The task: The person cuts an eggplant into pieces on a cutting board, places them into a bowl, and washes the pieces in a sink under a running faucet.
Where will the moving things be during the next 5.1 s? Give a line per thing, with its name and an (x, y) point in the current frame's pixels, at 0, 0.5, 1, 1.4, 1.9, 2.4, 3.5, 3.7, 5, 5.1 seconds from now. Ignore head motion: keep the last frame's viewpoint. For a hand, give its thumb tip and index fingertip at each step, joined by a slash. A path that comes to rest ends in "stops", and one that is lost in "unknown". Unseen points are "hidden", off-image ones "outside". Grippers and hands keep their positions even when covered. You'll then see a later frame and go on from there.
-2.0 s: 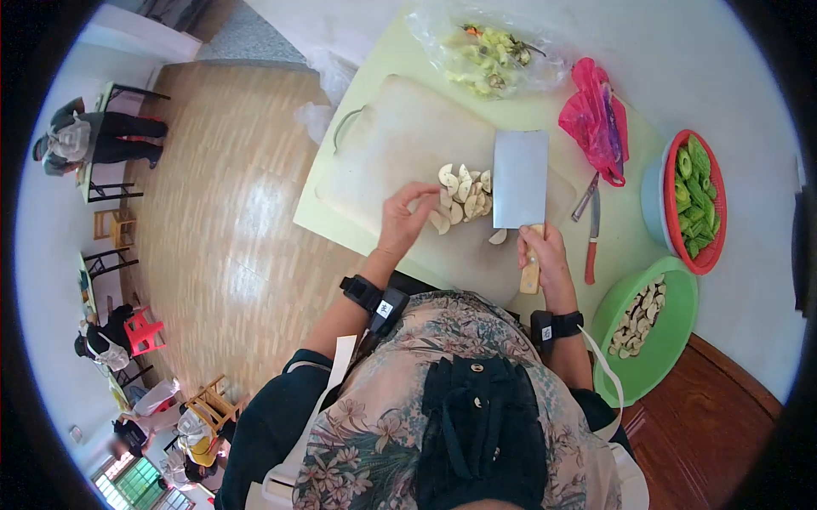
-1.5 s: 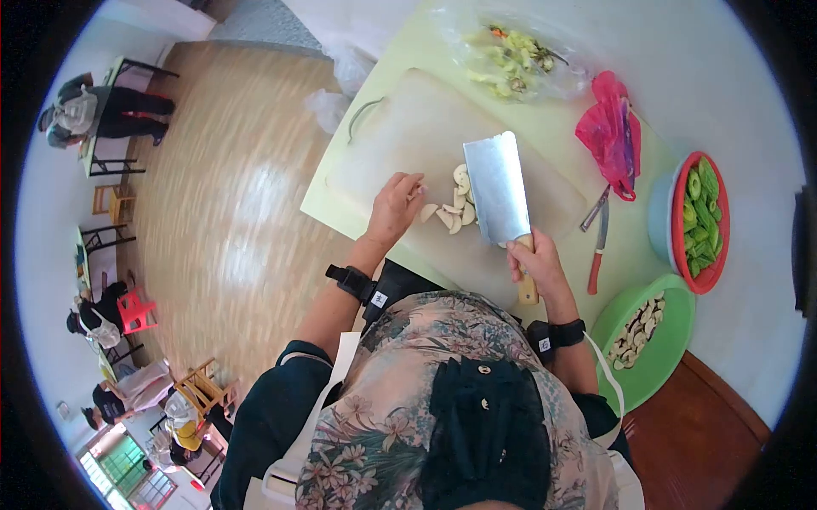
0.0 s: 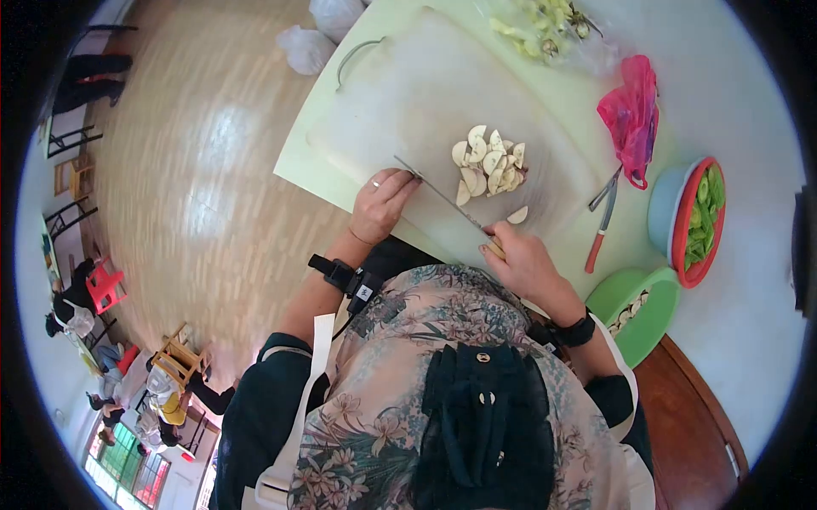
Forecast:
cleaver with wooden handle: (449, 204) (445, 203) (440, 195) (431, 181) (479, 163) (482, 182) (454, 207) (446, 198) (515, 171) (510, 170)
small eggplant piece: (417, 176) (417, 170) (418, 167) (425, 169) (434, 170) (437, 174) (431, 173) (431, 173) hidden hidden
left hand: (405, 196)/(417, 177) (402, 193)/(418, 175) (402, 187)/(416, 174) (402, 190)/(414, 178) (417, 182)/(431, 173) (417, 191)/(434, 176) (409, 191)/(420, 179) (407, 187)/(419, 176) (441, 109)/(480, 130) (445, 104)/(488, 126)
right hand: (483, 250)/(489, 232) (491, 254)/(503, 241) (488, 245)/(494, 227) (479, 226)/(488, 218) (503, 226)/(500, 213) (505, 243)/(510, 231) (493, 259)/(503, 247) (488, 250)/(499, 239) (531, 226)/(526, 229) (528, 225)/(523, 230)

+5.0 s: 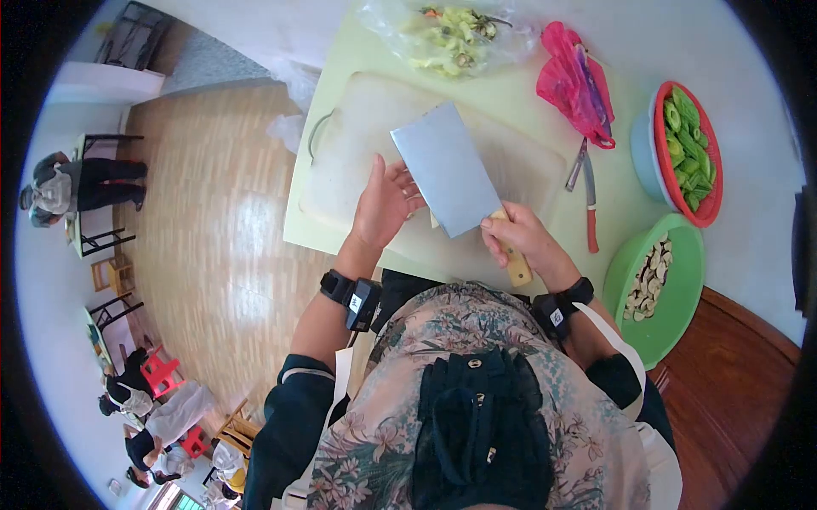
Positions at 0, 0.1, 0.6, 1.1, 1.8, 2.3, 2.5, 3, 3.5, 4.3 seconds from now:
cleaver with wooden handle: (453, 180) (449, 182) (501, 172) (539, 208) (471, 200) (574, 213) (664, 291) (669, 365) (627, 266) (492, 197)
pile of eggplant slices: (450, 180) (450, 180) (450, 180) (450, 180) (460, 179) (555, 183) (659, 259) (644, 292) (644, 275) (644, 275)
left hand: (378, 154)/(421, 159) (378, 149)/(423, 153) (392, 168)/(417, 172) (431, 218)/(411, 179) (482, 200)/(445, 154) (578, 216)/(573, 151) (664, 298)/(689, 251) (672, 284)/(677, 267) (534, 225)/(549, 220) (403, 203)/(406, 192)
right hand: (483, 222)/(485, 227) (481, 221)/(483, 229) (510, 209)/(511, 216) (533, 241)/(534, 244) (466, 236)/(470, 238) (528, 255)/(528, 254) (609, 305)/(607, 304) (636, 367)/(633, 368) (588, 304)/(598, 298) (489, 234)/(492, 227)

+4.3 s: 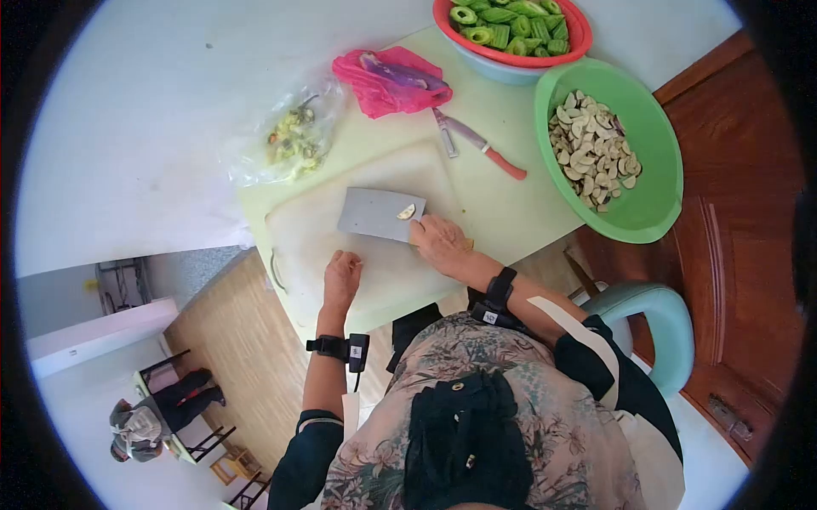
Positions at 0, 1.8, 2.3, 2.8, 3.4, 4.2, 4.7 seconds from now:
green plastic basin: (609, 149) (589, 147) (258, 259) (214, 339) (206, 351) (189, 301) (178, 286)
pile of eggplant slices: (592, 149) (573, 146) (256, 266) (224, 341) (221, 352) (200, 306) (187, 290)
left hand: (359, 266)/(355, 258) (378, 261)/(376, 250) (266, 372)/(262, 342) (251, 387)/(251, 377) (217, 386)/(220, 377) (184, 338)/(189, 332) (178, 321)/(182, 314)
right hand: (423, 239)/(421, 233) (623, 233)/(622, 218) (306, 305)/(304, 277) (245, 324)/(233, 318) (203, 316)/(207, 310) (195, 267)/(203, 265) (183, 272)/(188, 262)

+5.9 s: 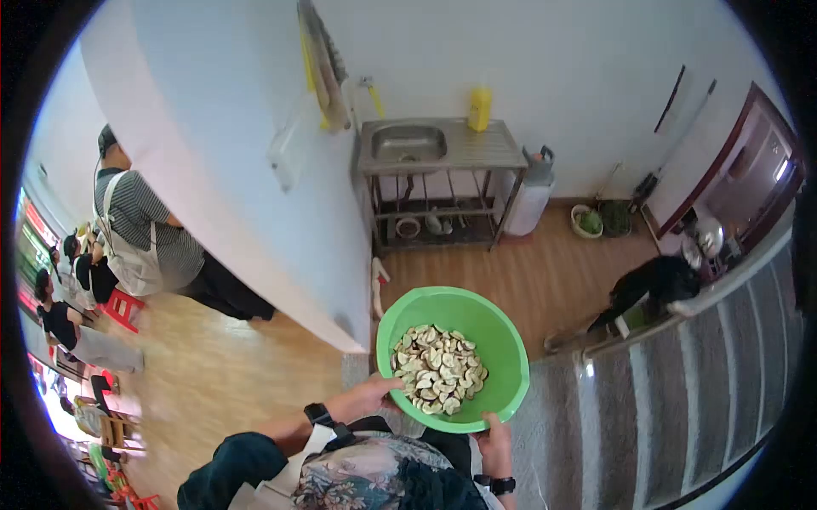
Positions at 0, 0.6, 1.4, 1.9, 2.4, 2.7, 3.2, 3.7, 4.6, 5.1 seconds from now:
green plastic basin: (452, 360) (456, 254) (453, 238) (445, 234) (441, 230) stops
pile of eggplant slices: (438, 368) (448, 265) (450, 261) (448, 251) (439, 242) (439, 242) (439, 242) (435, 240) (440, 244) (443, 247)
metal faucet handle: (365, 80) (365, 80) (365, 80) (365, 80) (364, 110) (364, 101) (371, 103) (383, 117) stops
left hand: (404, 385)/(412, 379) (411, 318)/(411, 302) (407, 274)/(407, 270) (375, 168)/(350, 151) (367, 121)/(373, 106) (377, 108)/(374, 102) (375, 110)/(371, 102) (365, 172)/(343, 155) (429, 229)/(411, 231) (416, 221)/(409, 225)
right hand: (486, 414)/(488, 401) (515, 312)/(514, 298) (502, 273)/(502, 266) (483, 264)/(483, 259) (486, 278)/(479, 262) (484, 274)/(482, 256) (493, 255)/(497, 245) (426, 256)/(419, 222) (434, 240)/(442, 229) (431, 210)/(434, 198)

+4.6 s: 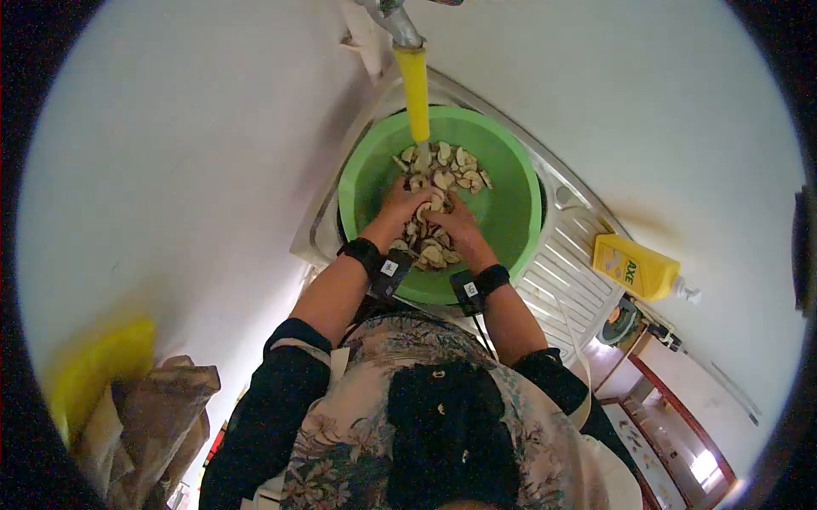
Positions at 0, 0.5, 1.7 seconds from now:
left hand: (428, 193)/(403, 175) (416, 172)/(406, 164) (410, 177)/(392, 166)
right hand: (427, 217)/(446, 194) (445, 170)/(456, 150) (451, 174)/(469, 148)

